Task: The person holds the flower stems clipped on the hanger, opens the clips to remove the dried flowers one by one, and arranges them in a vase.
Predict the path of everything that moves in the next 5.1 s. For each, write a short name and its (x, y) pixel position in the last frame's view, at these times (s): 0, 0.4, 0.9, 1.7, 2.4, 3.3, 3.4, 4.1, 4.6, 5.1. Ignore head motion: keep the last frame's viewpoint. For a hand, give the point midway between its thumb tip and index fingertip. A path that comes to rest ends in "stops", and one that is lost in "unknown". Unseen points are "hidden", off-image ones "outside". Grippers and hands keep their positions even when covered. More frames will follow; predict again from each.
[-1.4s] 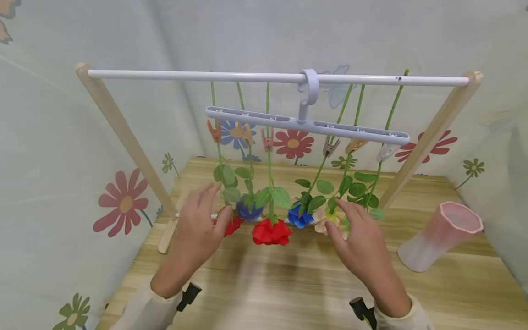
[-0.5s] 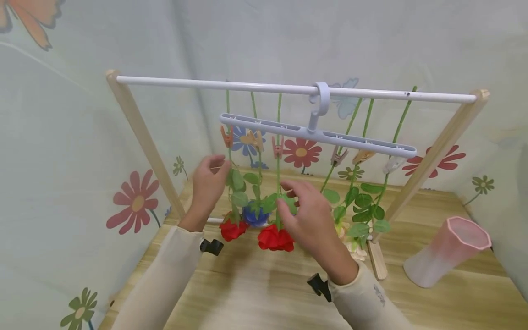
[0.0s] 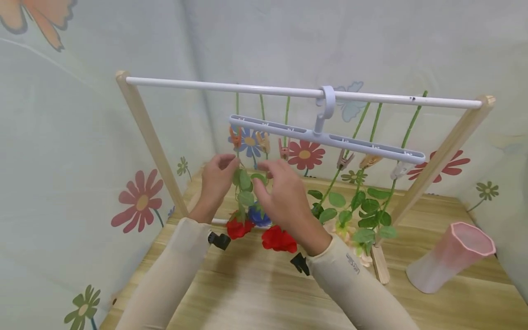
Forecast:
red rose with green stem: (241, 191) (238, 187) (239, 192) (243, 226) (244, 236) (247, 241) (248, 241) (247, 218) (233, 205) (225, 201)
left hand: (234, 158) (236, 155) (233, 159) (233, 163) (232, 164) (234, 172) (234, 171) (230, 175) (221, 179) (216, 176)
right hand: (251, 172) (244, 161) (234, 150) (227, 141) (228, 139) (228, 140) (228, 140) (232, 143) stops

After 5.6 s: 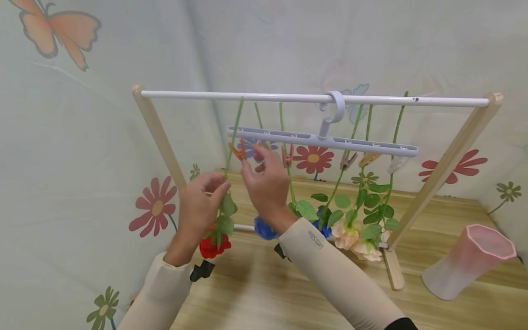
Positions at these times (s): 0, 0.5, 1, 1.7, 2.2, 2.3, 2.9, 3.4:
red rose with green stem: (224, 204) (219, 200) (203, 216) (207, 219) (216, 197) (219, 193) (288, 177) (342, 168)
left hand: (225, 181) (243, 190) (257, 194) (264, 197) (263, 192) (262, 192) (265, 195) (261, 170)
right hand: (244, 153) (255, 177) (261, 188) (271, 194) (288, 189) (293, 188) (335, 187) (378, 191)

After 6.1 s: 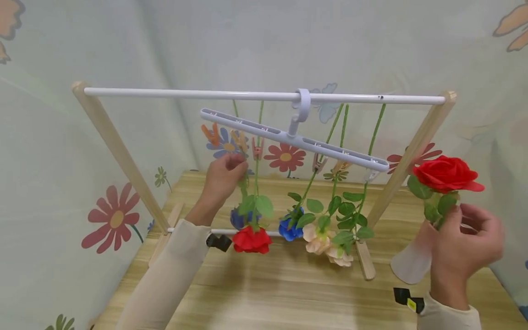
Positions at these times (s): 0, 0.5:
right hand: (451, 200) (381, 188)

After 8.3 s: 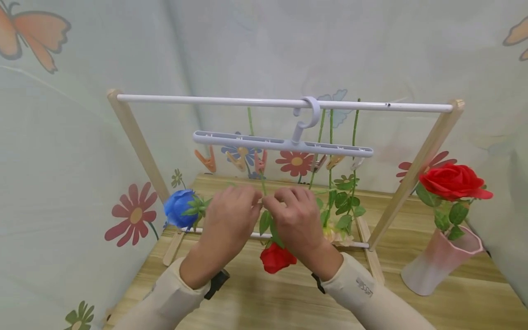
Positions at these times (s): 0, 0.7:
blue rose with green stem: (213, 202) (257, 174)
right hand: (264, 198) (294, 187)

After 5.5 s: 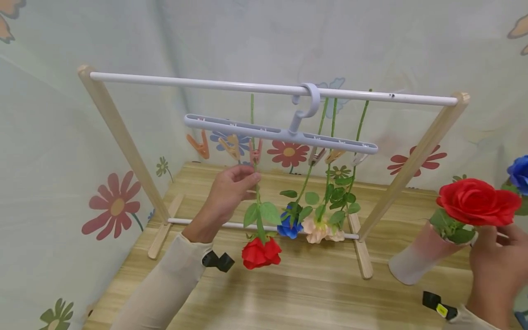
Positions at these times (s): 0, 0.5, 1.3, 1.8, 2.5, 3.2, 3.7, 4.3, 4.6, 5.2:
blue rose with green stem: (518, 192) (439, 202) stops
red rose with green stem: (259, 211) (258, 212) (258, 212) (258, 210) (256, 211) (256, 215) (249, 228) (229, 233) (218, 231) (211, 220)
left hand: (255, 175) (254, 175) (254, 176) (254, 174) (255, 172) (253, 177) (253, 189) (238, 208) (232, 210) (238, 208)

